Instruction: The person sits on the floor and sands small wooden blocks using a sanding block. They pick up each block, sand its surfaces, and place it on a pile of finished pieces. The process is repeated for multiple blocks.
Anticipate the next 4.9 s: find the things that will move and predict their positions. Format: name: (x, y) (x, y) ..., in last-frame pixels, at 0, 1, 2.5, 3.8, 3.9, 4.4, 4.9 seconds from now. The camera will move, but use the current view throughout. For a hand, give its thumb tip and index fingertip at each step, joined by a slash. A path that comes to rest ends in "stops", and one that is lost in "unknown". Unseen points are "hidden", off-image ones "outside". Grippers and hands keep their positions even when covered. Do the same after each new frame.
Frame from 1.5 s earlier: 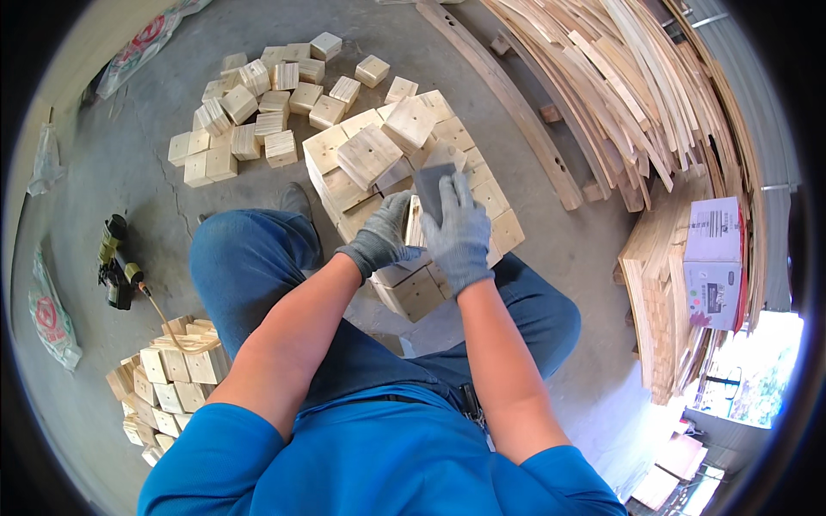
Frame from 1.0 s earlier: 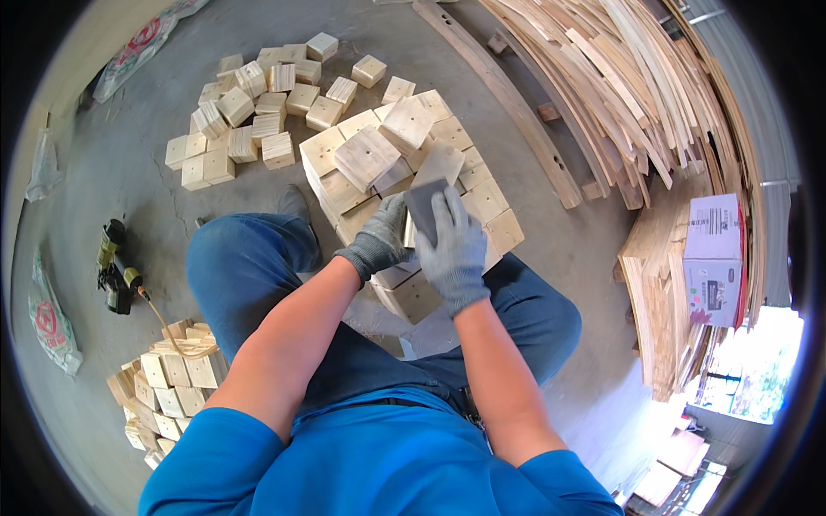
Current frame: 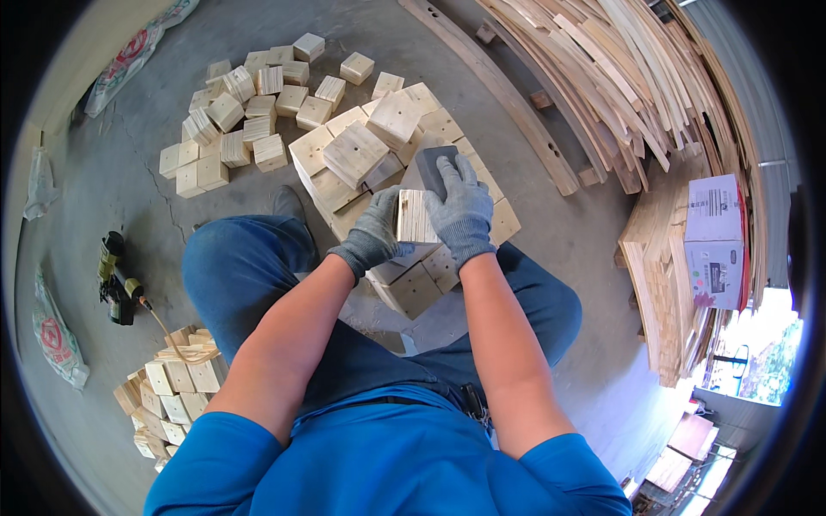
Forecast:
dark gray sanding block: (438, 172) (445, 183) (430, 199) (483, 185) (507, 209) (471, 249) (475, 253)
right hand: (431, 199)/(443, 164) (437, 207)/(452, 172) (425, 226)/(434, 188) (475, 204)/(495, 174) (501, 219)/(519, 193) (469, 257)/(479, 237) (472, 257)/(482, 242)

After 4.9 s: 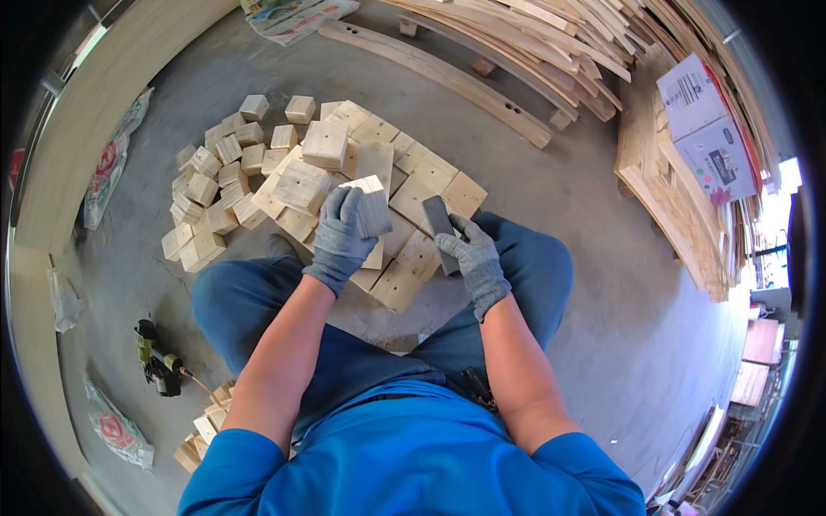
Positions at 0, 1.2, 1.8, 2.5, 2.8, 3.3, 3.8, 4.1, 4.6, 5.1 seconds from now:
small wooden block: (369, 208) (383, 220) (382, 229) (382, 225) (373, 232) (375, 229) (374, 230) (380, 228) (375, 236) (387, 227)
dark gray sanding block: (441, 232) (375, 248) (374, 178) (402, 201) (372, 204) (374, 190) (366, 185) (393, 227) (366, 206) (358, 172)
left hand: (372, 236)/(358, 189) (388, 252)/(366, 207) (390, 255)/(364, 208) stops
right hand: (436, 237)/(447, 219) (385, 280)/(374, 244) (374, 203)/(376, 168) (406, 228)/(405, 191) (377, 237)/(372, 201) (377, 223)/(374, 187) (369, 214)/(366, 182) (390, 255)/(385, 221) (373, 235)/(362, 202) (367, 194)/(362, 164)

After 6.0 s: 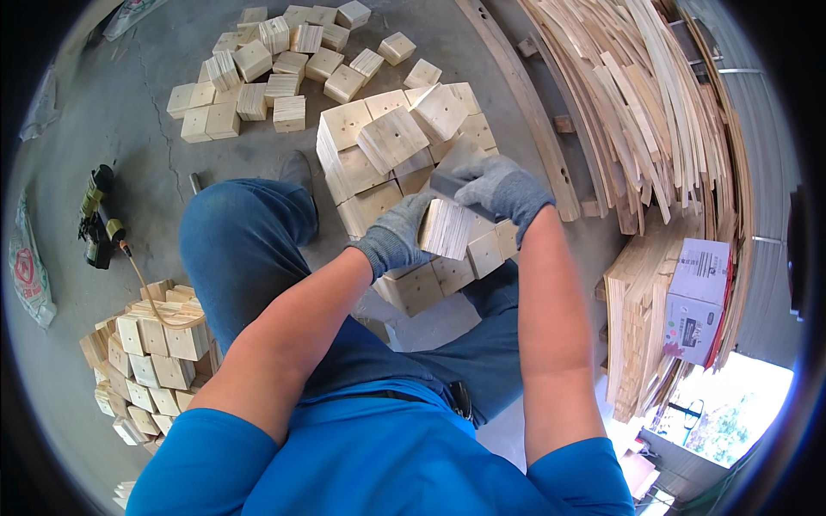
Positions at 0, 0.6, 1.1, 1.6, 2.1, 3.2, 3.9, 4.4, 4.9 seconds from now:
dark gray sanding block: (458, 191) (462, 200) (464, 202) (476, 202) (487, 208) (478, 213) (473, 215) (477, 216) (482, 198)
right hand: (464, 204)/(460, 183) (466, 209)/(458, 188) (468, 206)/(462, 190) (472, 205)/(471, 193) (484, 216)/(482, 197) (481, 220)/(481, 206) (469, 211)/(467, 206) (471, 211)/(473, 210) (483, 209)/(493, 183)

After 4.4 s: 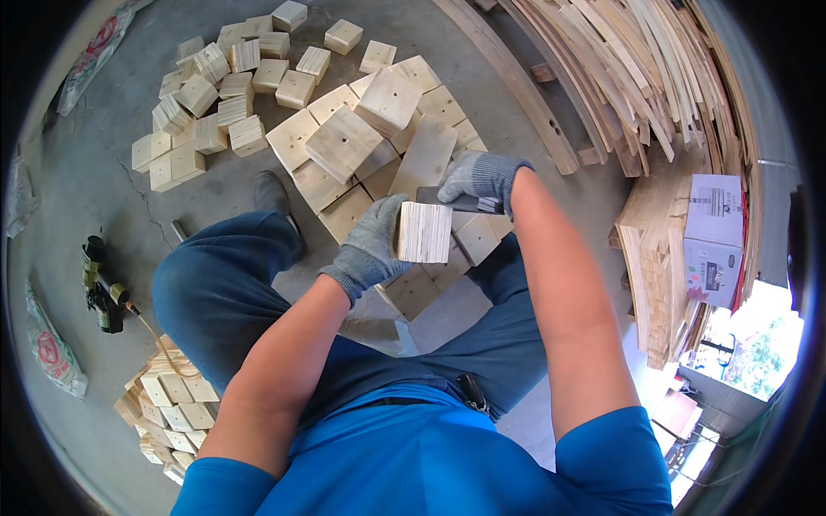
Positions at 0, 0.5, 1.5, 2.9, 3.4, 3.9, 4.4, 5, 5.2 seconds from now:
small wooden block: (425, 232) (424, 226) (412, 220) (416, 195) (405, 194) (419, 183) (410, 211) (410, 209) (407, 205)
dark gray sanding block: (454, 200) (452, 182) (435, 192) (471, 265) (463, 265) (467, 266) (469, 268) (477, 270) (479, 252)
left hand: (419, 256)/(403, 199) (422, 251)/(408, 199) (418, 251)/(404, 188) (405, 226)/(417, 164) (409, 224)/(392, 162) (401, 219)/(432, 174) (397, 266)/(408, 219) (400, 249)/(374, 182) (401, 245)/(376, 169)
right hand: (446, 197)/(450, 194) (455, 196)/(461, 162) (430, 226)/(441, 186) (453, 289)/(481, 261) (450, 288)/(475, 260) (454, 289)/(481, 260) (457, 286)/(481, 259) (466, 286)/(488, 258) (466, 272)/(493, 240)

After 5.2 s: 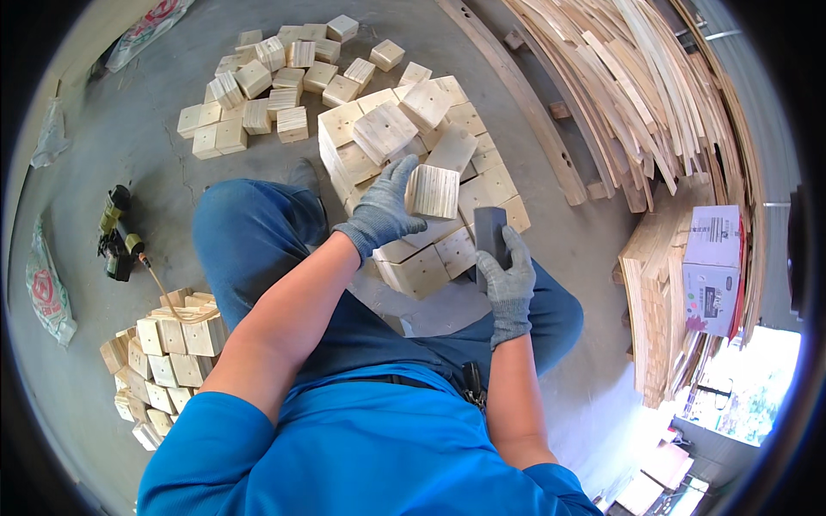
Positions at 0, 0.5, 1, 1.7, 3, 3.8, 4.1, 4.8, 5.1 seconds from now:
dark gray sanding block: (490, 241) (451, 223) (465, 166) (464, 157) (440, 228) (446, 217) (453, 205) (454, 245) (464, 246)
left hand: (422, 226)/(411, 157) (421, 230)/(414, 165) (421, 228)/(418, 170) stops
right hand: (477, 257)/(503, 233) (442, 253)/(457, 217) (452, 193)/(468, 162) (457, 183)/(470, 152) (434, 260)/(442, 223) (438, 248)/(449, 210) (446, 234)/(457, 198) (444, 274)/(457, 240) (451, 276)/(469, 243)

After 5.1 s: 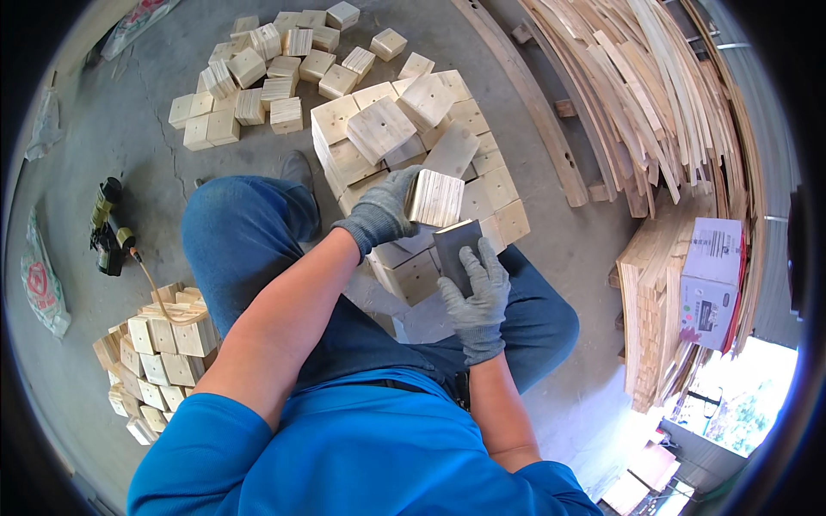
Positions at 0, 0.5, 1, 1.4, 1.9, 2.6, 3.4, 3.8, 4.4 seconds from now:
small wooden block: (436, 199) (434, 203) (428, 215) (428, 216) (430, 217) (431, 217) (422, 194) stops
dark gray sanding block: (458, 253) (485, 264) (469, 252) (469, 260) (480, 241) (499, 223) (471, 242) (500, 194) (489, 209)
left hand: (418, 229)/(418, 168) (419, 233)/(419, 167) (418, 242)/(413, 191) (425, 238)/(400, 180) (426, 241)/(401, 182) (427, 239)/(408, 182) (415, 230)/(399, 163) (415, 228)/(405, 169) (416, 225)/(407, 169)
right hand: (444, 284)/(464, 251) (465, 285)/(493, 260) (452, 278)/(477, 250) (453, 286)/(478, 258) (462, 272)/(487, 242) (485, 250)/(509, 219) (454, 269)/(478, 239) (477, 220)/(500, 191) (471, 236)/(493, 207)

